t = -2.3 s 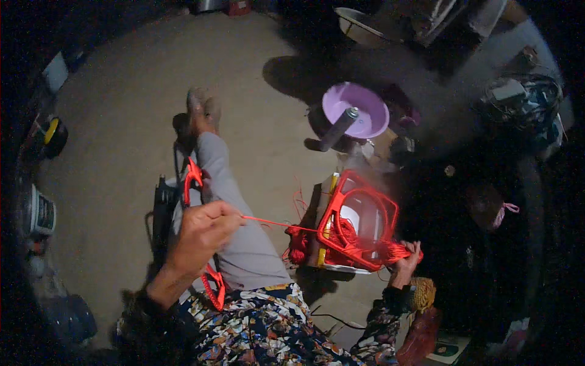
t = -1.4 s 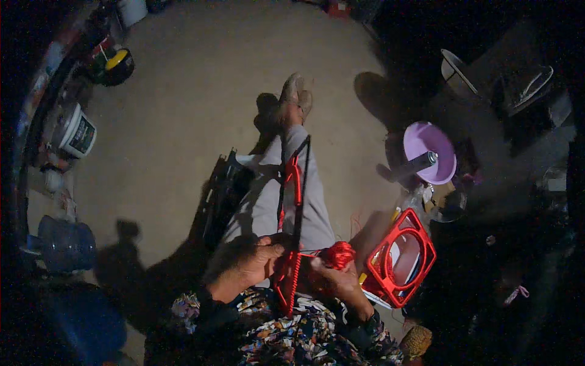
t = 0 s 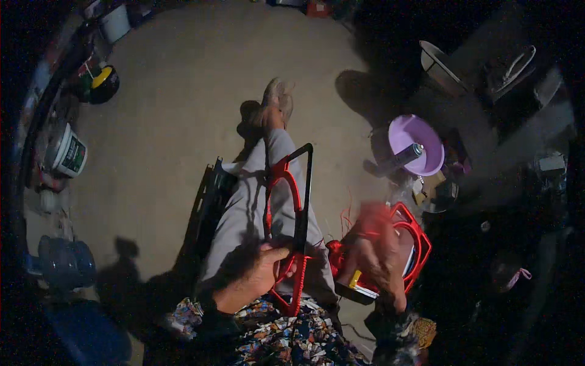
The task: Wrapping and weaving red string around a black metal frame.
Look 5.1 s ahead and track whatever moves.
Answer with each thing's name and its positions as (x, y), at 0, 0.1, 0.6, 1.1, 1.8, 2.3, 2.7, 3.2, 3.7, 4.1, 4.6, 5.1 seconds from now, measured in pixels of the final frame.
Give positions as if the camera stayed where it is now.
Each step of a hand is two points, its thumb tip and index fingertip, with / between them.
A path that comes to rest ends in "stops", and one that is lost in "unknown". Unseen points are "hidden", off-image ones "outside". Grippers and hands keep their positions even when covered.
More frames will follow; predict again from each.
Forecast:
black metal frame partly wrapped in red: (291, 227) (290, 230) (284, 254) (288, 230) (287, 227) (288, 226) (285, 228) (284, 226) (284, 226) (284, 226) (280, 223) (279, 222)
bundle of red string: (370, 224) (295, 217) (312, 190) (294, 190) (305, 217) (343, 231) (407, 289) (320, 261) (335, 302) (318, 309) (343, 295) (338, 252)
left hand: (285, 245)/(295, 249) (277, 235)/(290, 237) (261, 225)/(272, 222) (284, 242)/(291, 235) (282, 244)/(287, 240) (282, 244)/(287, 236) (281, 246)/(287, 237) (278, 245)/(287, 236) (280, 243)/(295, 243) (276, 250)/(290, 250) (278, 256)/(279, 236) (260, 232)/(262, 237)
right hand: (356, 235)/(360, 220) (315, 230)/(312, 207) (288, 216)/(266, 195) (317, 248)/(318, 236) (315, 237)/(311, 232) (375, 216)/(351, 216) (401, 285)/(403, 279) (305, 269)/(309, 272) (312, 323)/(310, 310) (304, 333)/(297, 316) (314, 317)/(311, 302) (314, 261)/(324, 242)

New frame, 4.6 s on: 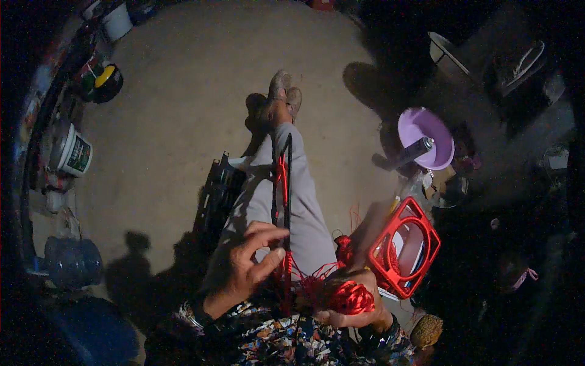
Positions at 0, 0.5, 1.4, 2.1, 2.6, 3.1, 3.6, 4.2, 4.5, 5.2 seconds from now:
bundle of red string: (349, 298) (345, 252) (283, 227) (309, 227) (416, 272) (314, 251) (348, 263) (338, 263) (357, 226) (283, 200)
left hand: (283, 256)/(284, 235) (264, 231)/(267, 236) (256, 229)/(255, 232) (250, 221)/(257, 221) (270, 239)/(283, 242) (273, 240)/(287, 233) (278, 241)/(290, 239) (279, 244)/(288, 244) (281, 246)/(293, 242) (268, 266)/(276, 249)
right hand: (318, 320)/(316, 305) (321, 261)/(332, 241) (276, 243)/(273, 219) (334, 221)/(328, 210) (414, 269)/(416, 264) (303, 264)/(305, 259) (327, 275)/(332, 266) (324, 268)/(325, 264) (349, 228)/(353, 216) (289, 220)/(272, 190)

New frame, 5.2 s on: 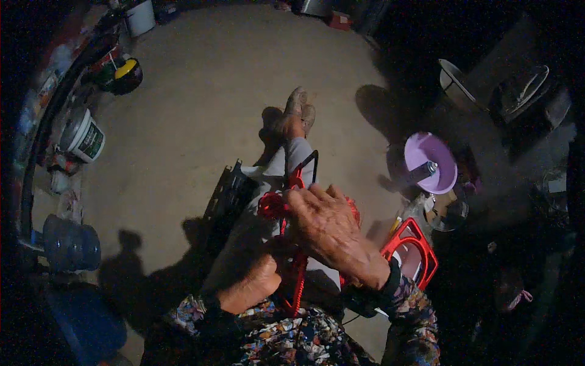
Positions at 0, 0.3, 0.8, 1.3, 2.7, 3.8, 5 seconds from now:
black metal frame partly wrapped in red: (296, 238) (293, 250) (291, 238) (287, 232) (295, 231) (290, 232) (287, 229)
bundle of red string: (297, 207) (318, 194) (295, 198) (291, 214) (344, 262) (376, 249) (294, 231)
left hand: (276, 268)/(284, 252) (254, 261)/(258, 243) (287, 241)/(296, 240) (281, 238)/(293, 245) (293, 252)/(301, 246) (292, 261)/(295, 241) (265, 228)/(260, 231)
right hand: (300, 226)/(289, 197) (277, 221)/(272, 209) (312, 244)/(316, 235) (296, 243)/(291, 240) (332, 271)/(331, 268) (349, 265)/(351, 262) (295, 244)/(297, 219)

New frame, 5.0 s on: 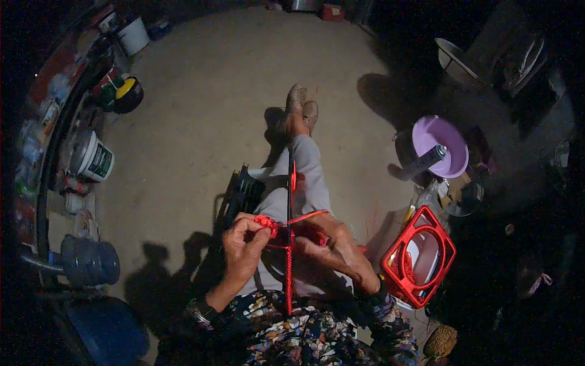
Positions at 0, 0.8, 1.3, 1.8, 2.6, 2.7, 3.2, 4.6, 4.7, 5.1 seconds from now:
black metal frame partly wrapped in red: (289, 231) (289, 231) (305, 230) (304, 230) (318, 233) (317, 233) (320, 235) (317, 240) (313, 238) (300, 234)
bundle of red string: (297, 231) (367, 238) (401, 256) (336, 248) (355, 258) (357, 259) (364, 245) (334, 274) (341, 267) (374, 254)
left hand: (268, 230)/(264, 233) (275, 226)/(283, 229) (289, 240)/(296, 239) (297, 248)/(303, 241) (317, 256)/(325, 252) (317, 253)/(326, 251) (314, 254)/(323, 257) (306, 274)/(312, 263) (308, 271)/(314, 261) (294, 258)/(305, 259)
right hand: (298, 244)/(299, 219) (406, 219)/(389, 230) (389, 261)/(390, 254) (326, 264)/(325, 260) (346, 271)/(345, 271) (349, 273)/(347, 272) (350, 254)/(350, 255) (324, 285)/(329, 270) (324, 281)/(329, 271) (373, 246)/(365, 252)

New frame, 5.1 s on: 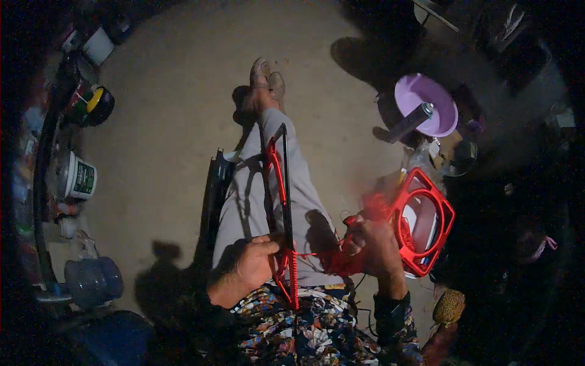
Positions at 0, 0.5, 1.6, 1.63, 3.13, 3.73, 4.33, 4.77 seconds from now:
black metal frame partly wrapped in red: (281, 216) (261, 218) (285, 215) (286, 215) (284, 214) (285, 213) (290, 231) (288, 233)
bundle of red string: (364, 229) (297, 247) (451, 236) (457, 243) (315, 207) (295, 204) (297, 173) (294, 172)
left hand: (276, 244)/(290, 243) (255, 243)/(269, 242) (283, 240)/(290, 234) (283, 240)/(290, 234) (281, 239)/(289, 231) (284, 238)/(291, 228) (278, 241)/(287, 232) (276, 240)/(283, 229)
right hand: (362, 220)/(354, 227) (280, 266)/(280, 263) (465, 218)/(453, 217) (475, 224)/(462, 221) (326, 220)/(323, 203) (305, 214)/(305, 208) (275, 205)/(254, 193) (269, 218)/(258, 208)

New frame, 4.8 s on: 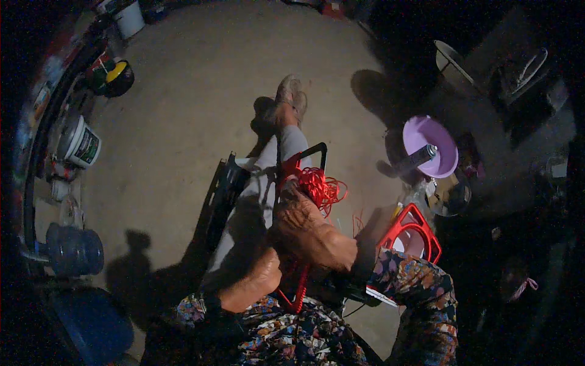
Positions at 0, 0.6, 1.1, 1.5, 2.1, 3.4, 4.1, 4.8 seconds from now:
black metal frame partly wrapped in red: (296, 242) (299, 226) (294, 222) (295, 221) (294, 222) (292, 226) stops
bundle of red string: (314, 188) (283, 218) (291, 217) (318, 225) (324, 237) (353, 261) (376, 286) (373, 291)
right hand: (282, 226)/(274, 215) (321, 243)/(322, 236) (306, 234)/(302, 233) (320, 228)/(320, 220) (314, 252)/(317, 229) (344, 266)/(344, 266) (362, 284)/(364, 279) (367, 301)/(365, 299)

